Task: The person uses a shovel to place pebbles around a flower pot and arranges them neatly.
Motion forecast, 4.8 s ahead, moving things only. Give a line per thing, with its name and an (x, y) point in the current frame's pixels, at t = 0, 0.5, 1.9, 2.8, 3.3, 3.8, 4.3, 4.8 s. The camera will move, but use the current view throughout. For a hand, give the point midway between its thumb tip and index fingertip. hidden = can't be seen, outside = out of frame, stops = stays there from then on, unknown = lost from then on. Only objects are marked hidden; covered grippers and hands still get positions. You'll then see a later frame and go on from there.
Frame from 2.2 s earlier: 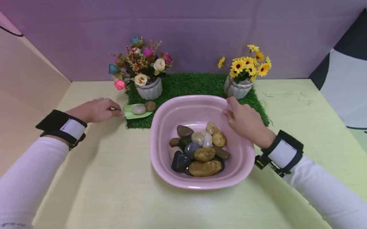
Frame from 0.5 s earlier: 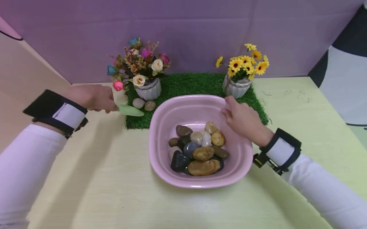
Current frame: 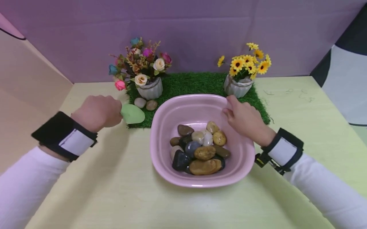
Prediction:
small green shovel: (131, 114) (129, 91) (189, 124) (192, 132) (194, 132) (195, 131) (196, 131) (198, 130)
beige oval pebble: (198, 137) (198, 137) (198, 137) (202, 137) (204, 137) (205, 137) (207, 136) (208, 135)
white veined pebble: (208, 138) (208, 138) (208, 138) (211, 135) (212, 135) (213, 136) (215, 134) (217, 132)
left hand: (114, 117) (112, 96) (175, 124) (183, 132) (187, 132) stops

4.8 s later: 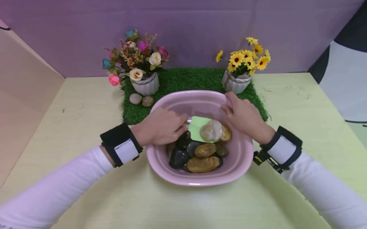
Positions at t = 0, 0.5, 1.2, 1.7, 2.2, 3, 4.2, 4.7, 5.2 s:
small green shovel: (196, 128) (195, 128) (191, 125) (192, 124) (195, 128) (198, 131) (203, 138) (203, 137) (203, 134)
beige oval pebble: (206, 132) (206, 133) (201, 131) (203, 129) (206, 135) (208, 137) (214, 145) (216, 145) (215, 142)
white veined pebble: (216, 129) (216, 130) (211, 130) (214, 128) (220, 135) (222, 136) (230, 142) (233, 141) (233, 137)
left hand: (186, 127) (184, 126) (178, 125) (179, 124) (184, 126) (188, 131) (194, 134) (194, 136) (194, 132)

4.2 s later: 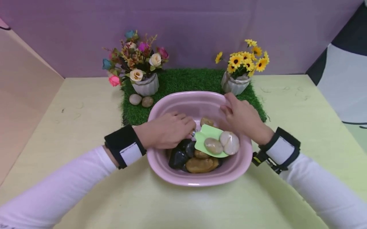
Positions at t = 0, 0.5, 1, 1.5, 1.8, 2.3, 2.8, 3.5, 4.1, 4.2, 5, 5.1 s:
small green shovel: (202, 138) (202, 137) (202, 135) (202, 141) (202, 142) (200, 140) (195, 139) (189, 131) (166, 98) (163, 96) (144, 92) (141, 91)
beige oval pebble: (213, 146) (215, 146) (215, 143) (212, 151) (212, 152) (211, 150) (206, 149) (200, 140) (178, 102) (175, 100) (154, 93) (152, 91)
white veined pebble: (229, 142) (232, 142) (232, 138) (230, 149) (230, 151) (230, 149) (226, 148) (220, 136) (197, 93) (193, 90) (168, 85) (165, 83)
left hand: (193, 134) (193, 136) (193, 132) (192, 138) (193, 139) (193, 137) (189, 135) (179, 130) (155, 101) (152, 100) (136, 96) (132, 96)

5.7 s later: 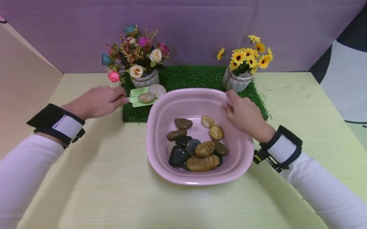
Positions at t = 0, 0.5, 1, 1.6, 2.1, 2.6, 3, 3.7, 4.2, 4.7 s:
small green shovel: (136, 97) (135, 103) (136, 103) (138, 100) (140, 99) (138, 98) (131, 92) (167, 104) (170, 106) (181, 106)
beige oval pebble: (146, 98) (145, 104) (146, 103) (149, 99) (157, 92) stops
white veined pebble: (158, 91) (154, 96) (155, 96) (157, 94) (166, 90) stops
left hand: (128, 102) (127, 107) (127, 108) (130, 105) (131, 104) (127, 100) (118, 93) (151, 104) (156, 100) (170, 95)

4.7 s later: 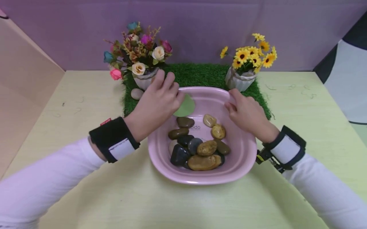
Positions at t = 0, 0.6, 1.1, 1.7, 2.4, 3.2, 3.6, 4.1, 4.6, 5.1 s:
small green shovel: (183, 105) (180, 111) (178, 114) (183, 116) (192, 122) (198, 119) (200, 122) stops
dark brown pebble: (185, 122) (191, 126) (194, 130) (199, 130) (206, 130) (206, 131) (206, 132) (206, 133) (208, 134) (209, 129)
light golden pebble: (209, 120) (209, 120) (209, 120) (209, 120) (209, 120) (213, 122) (217, 125) (218, 125) (216, 125) (218, 121)
left hand: (173, 93) (176, 96) (172, 101) (170, 113) (180, 130) (186, 122) (185, 122) (185, 123) (185, 133) (186, 131)

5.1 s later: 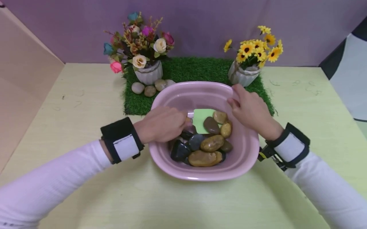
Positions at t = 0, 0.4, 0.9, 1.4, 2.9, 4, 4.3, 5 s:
small green shovel: (201, 120) (204, 126) (204, 129) (209, 130) (186, 76) (156, 77) (150, 84) (144, 88)
dark brown pebble: (211, 125) (213, 133) (215, 138) (222, 139) (200, 77) (168, 76) (160, 83) (155, 88)
light golden pebble: (220, 117) (227, 127) (228, 137) (238, 135) (217, 70) (179, 69) (171, 77) (164, 83)
left hand: (187, 127) (191, 127) (195, 127) (198, 128) (169, 82) (143, 85) (136, 92) (131, 95)

